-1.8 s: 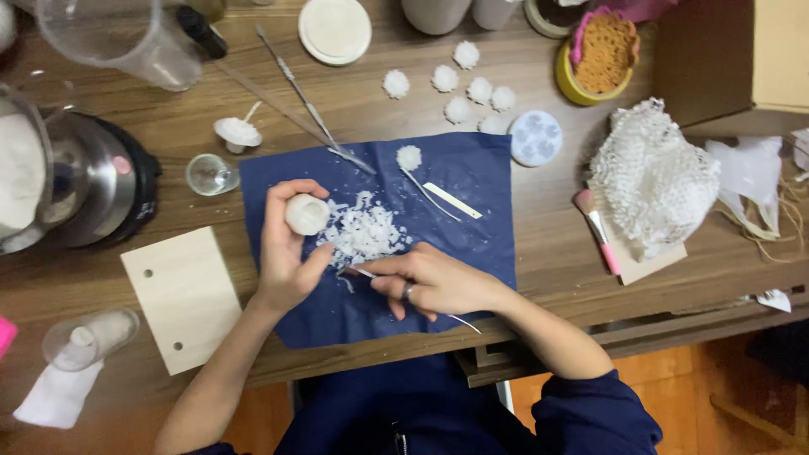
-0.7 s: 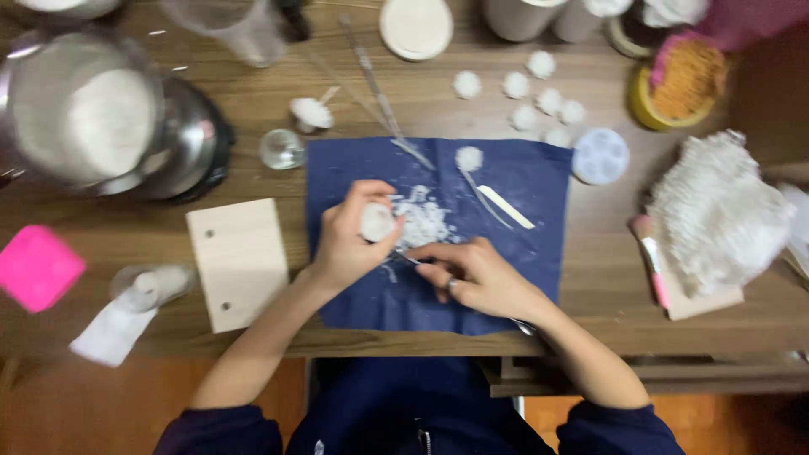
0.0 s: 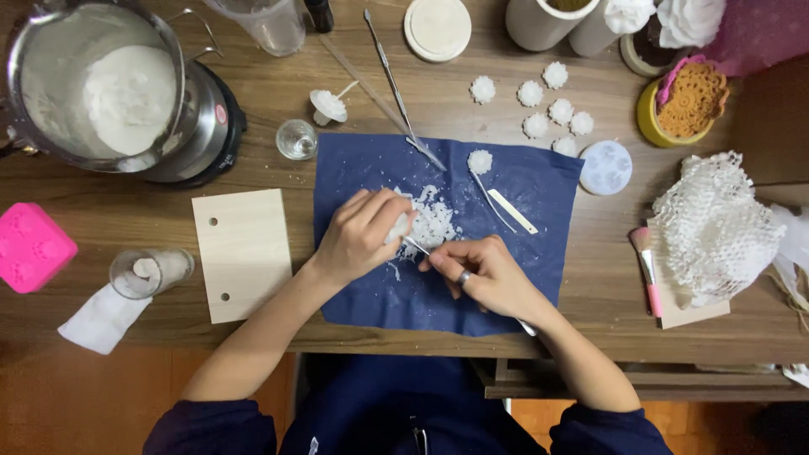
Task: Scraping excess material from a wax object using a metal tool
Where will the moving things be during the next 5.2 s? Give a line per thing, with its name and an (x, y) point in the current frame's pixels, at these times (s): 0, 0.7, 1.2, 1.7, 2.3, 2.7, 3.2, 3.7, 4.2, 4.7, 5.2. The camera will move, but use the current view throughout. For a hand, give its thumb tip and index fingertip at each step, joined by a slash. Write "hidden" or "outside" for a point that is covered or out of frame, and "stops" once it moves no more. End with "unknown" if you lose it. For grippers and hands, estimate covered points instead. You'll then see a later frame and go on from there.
hollow white wax piece: (396, 225) (394, 211) (397, 220) (399, 223) (397, 235) (398, 238) (376, 226) (371, 220) (388, 232) (387, 239) (395, 237)
left hand: (408, 216)/(413, 210) (387, 205)/(419, 196) (401, 211)/(422, 204) (408, 215)/(420, 209) (417, 220)/(414, 224) (421, 225)/(428, 227) (408, 200)/(398, 210) (413, 226)/(406, 204) (408, 212)/(411, 214) (400, 212)/(418, 220) (411, 213)/(417, 225)
right hand: (433, 257)/(429, 274) (436, 248)/(424, 262) (429, 254)/(418, 267) (427, 258)/(416, 267) (425, 266)/(418, 281) (420, 265)/(415, 281) (429, 259)/(420, 273) (430, 253)/(423, 255) (435, 260)/(418, 273) (423, 266)/(411, 281) (421, 265)/(415, 285)

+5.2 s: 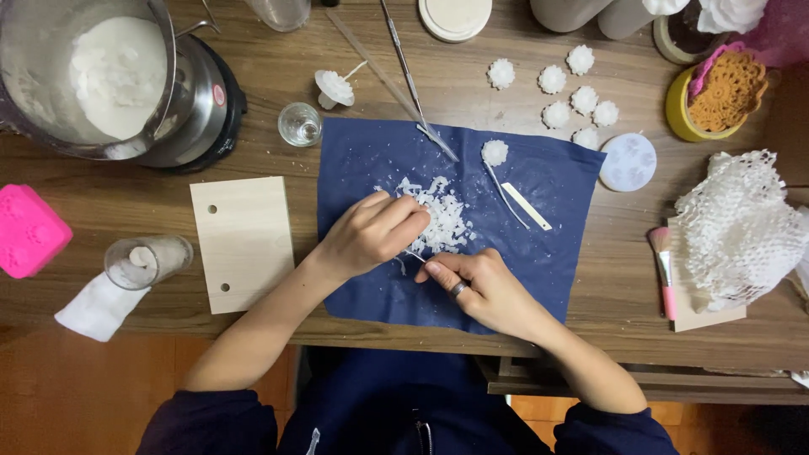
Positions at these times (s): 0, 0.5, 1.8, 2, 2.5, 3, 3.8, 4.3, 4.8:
hollow white wax piece: (402, 232) (410, 230) (412, 222) (403, 220) (402, 212) (401, 224) (398, 238) (403, 246) (392, 228)
metal spatula with spoon end: (465, 293) (461, 283) (453, 285) (448, 283) (454, 279) (458, 273) (463, 276) (458, 284) (465, 275)
left hand: (420, 207)/(426, 220) (428, 213)/(423, 214) (427, 196)/(422, 211) (428, 194)/(419, 211) (431, 195)/(421, 195) (423, 205)/(418, 212) (416, 232)/(420, 238) (428, 248)/(428, 253) (435, 226)/(415, 226)
right hand: (429, 263)/(422, 283) (427, 258)/(420, 276) (419, 253)/(408, 265) (418, 253)/(409, 268) (430, 259)/(420, 275) (439, 255)/(432, 269) (432, 255)/(442, 272) (432, 264)/(431, 284) (444, 265)/(433, 274)

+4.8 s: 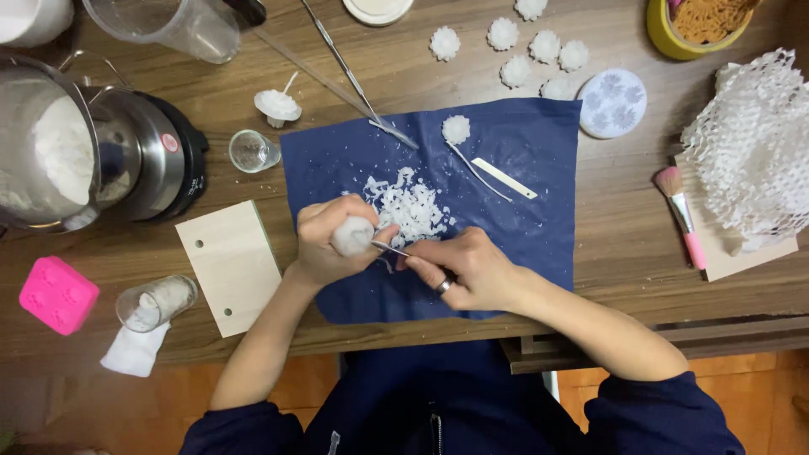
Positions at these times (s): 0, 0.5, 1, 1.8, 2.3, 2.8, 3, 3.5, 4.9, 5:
hollow white wax piece: (353, 235) (375, 238) (341, 217) (343, 238) (349, 242) (344, 239) (350, 237) (348, 234) (376, 242) (380, 249)
metal spatula with spoon end: (435, 268) (440, 268) (437, 263) (441, 264) (441, 261) (439, 261) (439, 260) (438, 260) (467, 238) (463, 244)
left hand: (397, 224)/(376, 228) (403, 218)/(394, 228) (385, 208)/(360, 202) (384, 226)/(386, 233) (393, 229)/(392, 236) (388, 230)/(391, 231) (388, 230)/(392, 230) (384, 221)/(393, 227) (407, 254)/(414, 229) (411, 262)/(418, 234)
right hand: (410, 262)/(404, 273) (405, 250)/(410, 267) (407, 247)/(401, 260) (411, 246)/(407, 262) (413, 243)/(410, 263) (411, 245)/(408, 263) (410, 247)/(406, 262) (410, 244)/(407, 262) (423, 233)/(420, 211) (417, 243)/(414, 222)

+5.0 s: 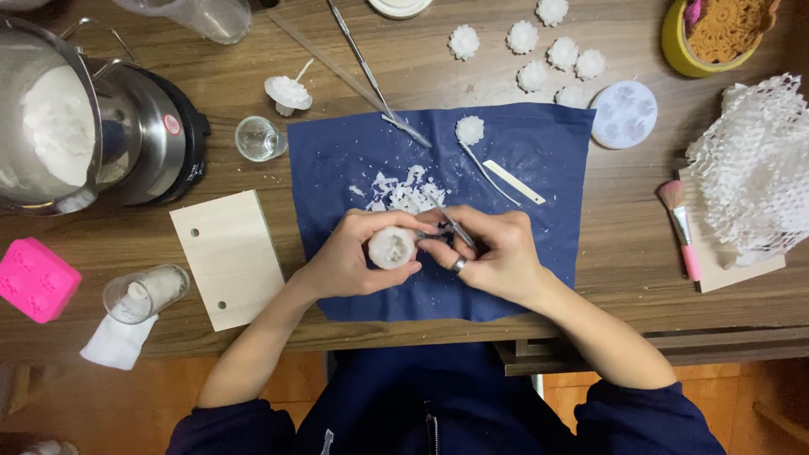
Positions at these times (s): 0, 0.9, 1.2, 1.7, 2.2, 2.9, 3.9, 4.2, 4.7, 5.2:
hollow white wax piece: (392, 248) (371, 221) (373, 212) (378, 219) (374, 231) (374, 229) (380, 253) (375, 232) (374, 229) (375, 242)
metal spatula with spoon end: (475, 246) (498, 256) (471, 218) (483, 219) (482, 227) (485, 234) (485, 253) (482, 232) (475, 251) (462, 267)
left hand: (423, 262)/(432, 234) (410, 232)/(392, 211) (404, 223)/(384, 199) (408, 224)/(401, 200) (417, 238)/(403, 207) (400, 225)/(391, 221) (396, 235)/(395, 236) (411, 227)/(381, 216) (426, 270)/(389, 207) (425, 270)/(401, 228)
right hand: (428, 243)/(426, 221) (461, 238)/(451, 207) (442, 218)/(438, 213) (463, 217)/(445, 208) (458, 224)/(441, 212) (458, 237)/(444, 217) (451, 264)/(437, 235) (451, 234)/(452, 232) (428, 249)/(420, 253) (421, 257)/(423, 286)

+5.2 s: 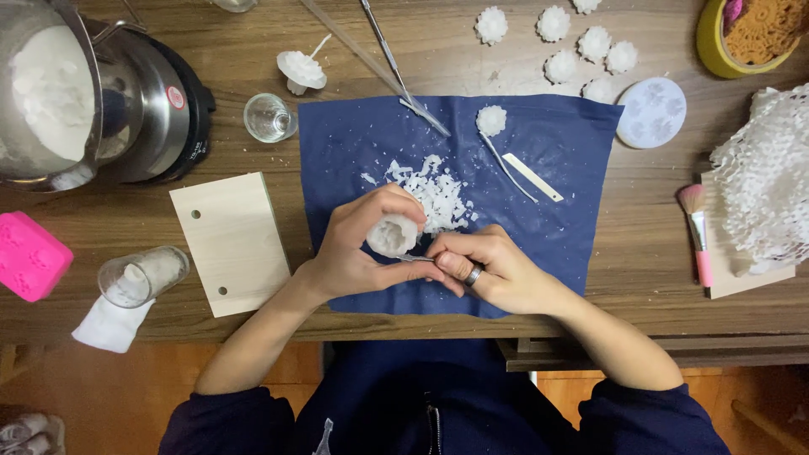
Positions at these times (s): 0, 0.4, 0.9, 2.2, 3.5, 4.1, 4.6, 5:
hollow white wax piece: (392, 235) (382, 247) (383, 255) (385, 210) (406, 245) (393, 227) (406, 248) (406, 246)
metal spatula with spoon end: (480, 265) (480, 259) (475, 249) (493, 235) (497, 256) (503, 250) (503, 269) (502, 274)
left hand: (442, 266)/(421, 222) (441, 264)/(413, 234) (445, 256)/(412, 246) (415, 213)/(400, 188) (429, 222)/(420, 232) (415, 202)/(407, 207) (415, 209)/(405, 229) (432, 223)/(421, 235)
right hand: (438, 253)/(438, 282) (438, 253)/(432, 266) (449, 257)/(435, 252) (454, 235)/(450, 230) (465, 256)/(439, 235) (476, 253)/(446, 232) (466, 259)/(451, 242) (458, 258)/(446, 237)

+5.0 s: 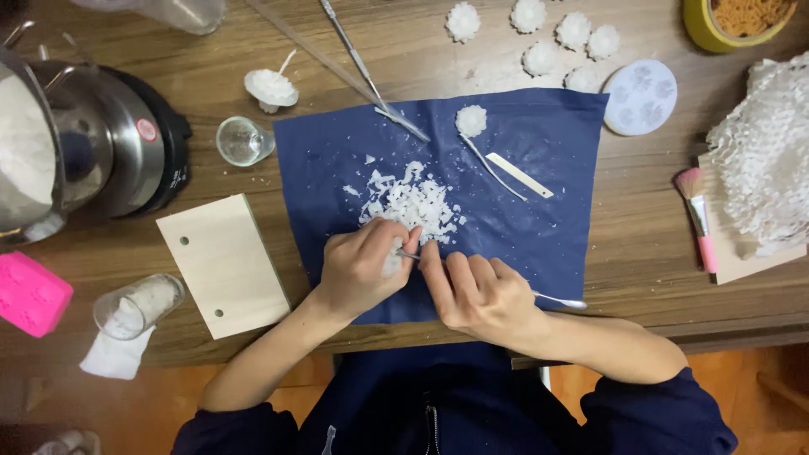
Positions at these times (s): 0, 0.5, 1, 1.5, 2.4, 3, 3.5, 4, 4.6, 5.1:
hollow white wax piece: (393, 257) (374, 255) (352, 238) (366, 237) (391, 247) (392, 260) (373, 263) (362, 252) (375, 240) (392, 256)
metal spatula with spoon end: (490, 279) (480, 251) (496, 234) (486, 232) (488, 267) (488, 275) (503, 244) (499, 237) (490, 249) (498, 279)
left hand: (418, 231)/(407, 244) (420, 230)/(403, 246) (406, 236)/(393, 225) (403, 220)/(404, 214) (398, 217)/(395, 231) (413, 237)/(410, 252) (412, 240)/(403, 252) (413, 240)/(410, 240) (402, 218)/(393, 221) (403, 222)/(397, 240)
right hand: (444, 266)/(431, 245) (450, 256)/(431, 236) (453, 237)/(437, 216) (453, 239)/(437, 215) (448, 263)/(432, 242) (445, 268)/(426, 245) (449, 255)/(442, 238) (451, 241)/(447, 226) (441, 244)/(422, 232) (440, 259)/(428, 248)

